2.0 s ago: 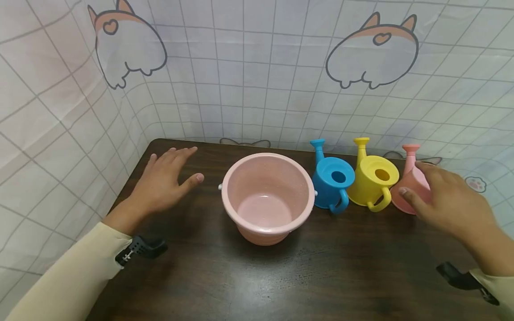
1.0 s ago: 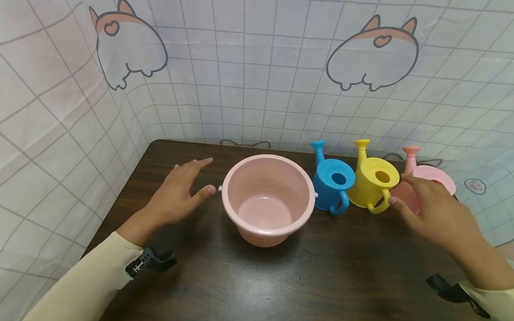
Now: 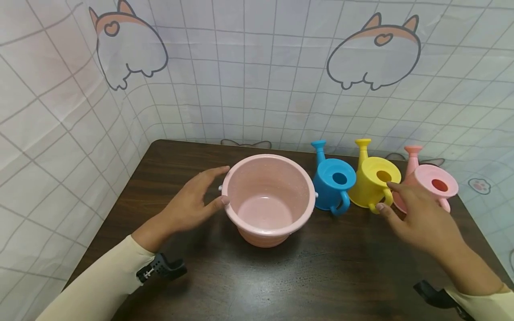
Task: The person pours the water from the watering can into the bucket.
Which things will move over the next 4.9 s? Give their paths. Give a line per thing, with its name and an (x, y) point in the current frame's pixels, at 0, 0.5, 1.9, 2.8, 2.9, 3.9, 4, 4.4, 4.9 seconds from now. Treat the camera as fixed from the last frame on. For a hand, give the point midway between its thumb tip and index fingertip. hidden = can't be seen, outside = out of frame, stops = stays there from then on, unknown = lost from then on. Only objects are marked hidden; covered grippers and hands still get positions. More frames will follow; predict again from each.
right hand: (376, 195) (367, 199) (340, 199) (336, 201) (337, 200) (347, 197) (348, 197) (349, 195) (359, 188)

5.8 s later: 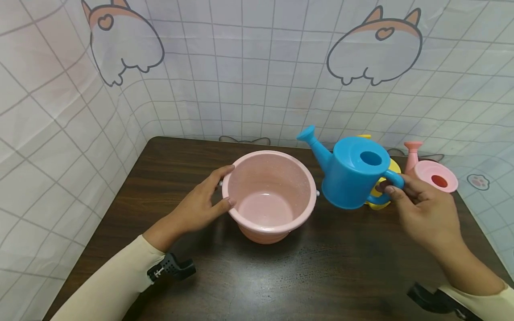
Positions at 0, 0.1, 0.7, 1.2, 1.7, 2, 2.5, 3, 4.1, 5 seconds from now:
blue watering can: (353, 172) (354, 173) (354, 181) (349, 187) stops

